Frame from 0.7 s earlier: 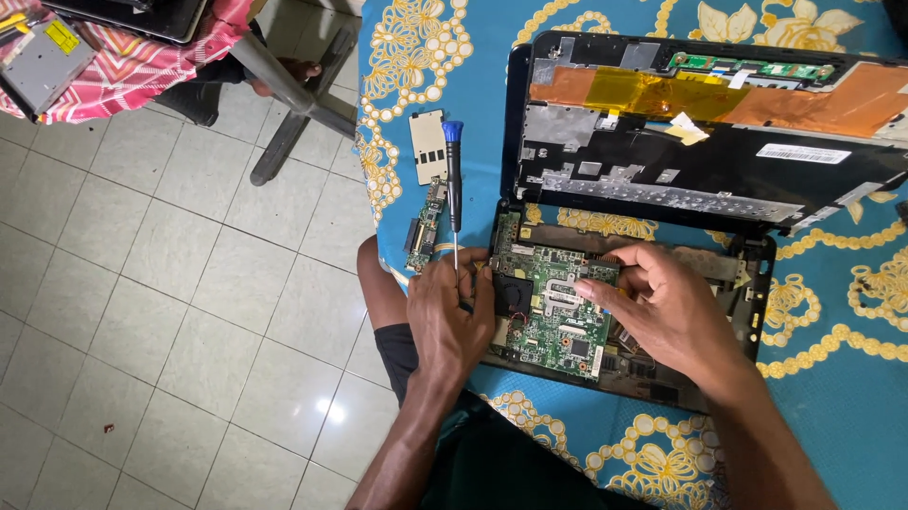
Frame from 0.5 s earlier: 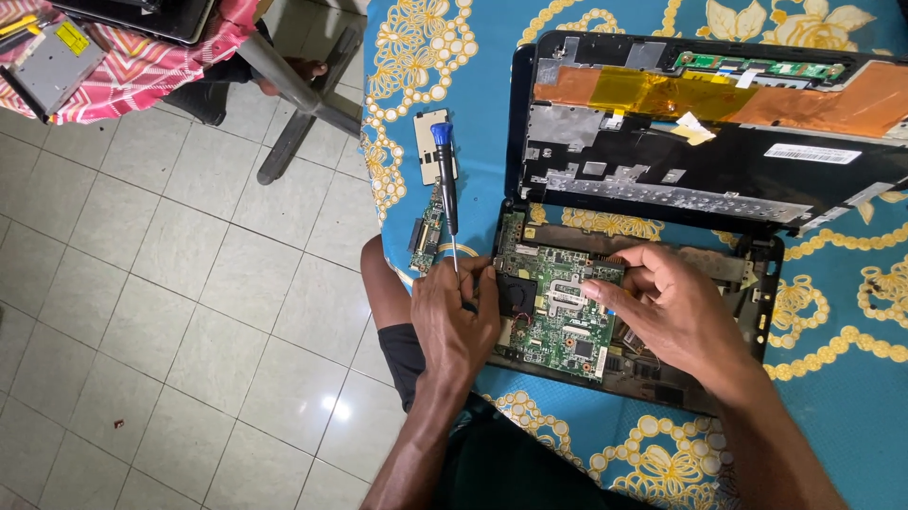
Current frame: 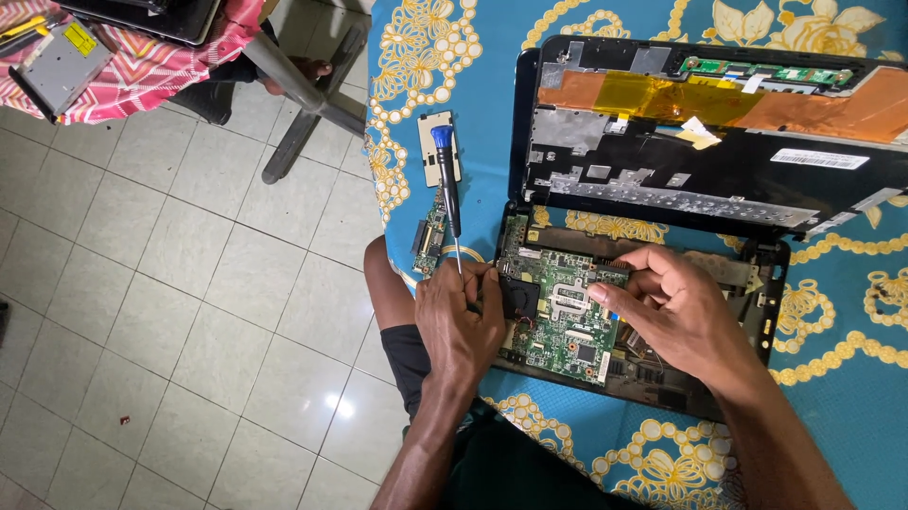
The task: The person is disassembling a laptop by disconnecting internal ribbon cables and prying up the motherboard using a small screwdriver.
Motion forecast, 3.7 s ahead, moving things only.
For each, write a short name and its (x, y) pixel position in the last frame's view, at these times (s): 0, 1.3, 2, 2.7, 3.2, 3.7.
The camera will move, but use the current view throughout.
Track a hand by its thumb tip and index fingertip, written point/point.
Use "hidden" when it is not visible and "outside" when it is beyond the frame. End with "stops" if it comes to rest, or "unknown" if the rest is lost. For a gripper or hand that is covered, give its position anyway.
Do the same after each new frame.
blue-capped black screwdriver: (451, 203) (446, 205) (535, 173) (610, 196) (609, 197) (585, 184)
left hand: (488, 273)/(485, 286) (490, 275)/(480, 296) (527, 271)/(494, 283) (543, 263)/(525, 272) (546, 261)/(539, 263) (528, 265)/(539, 252)

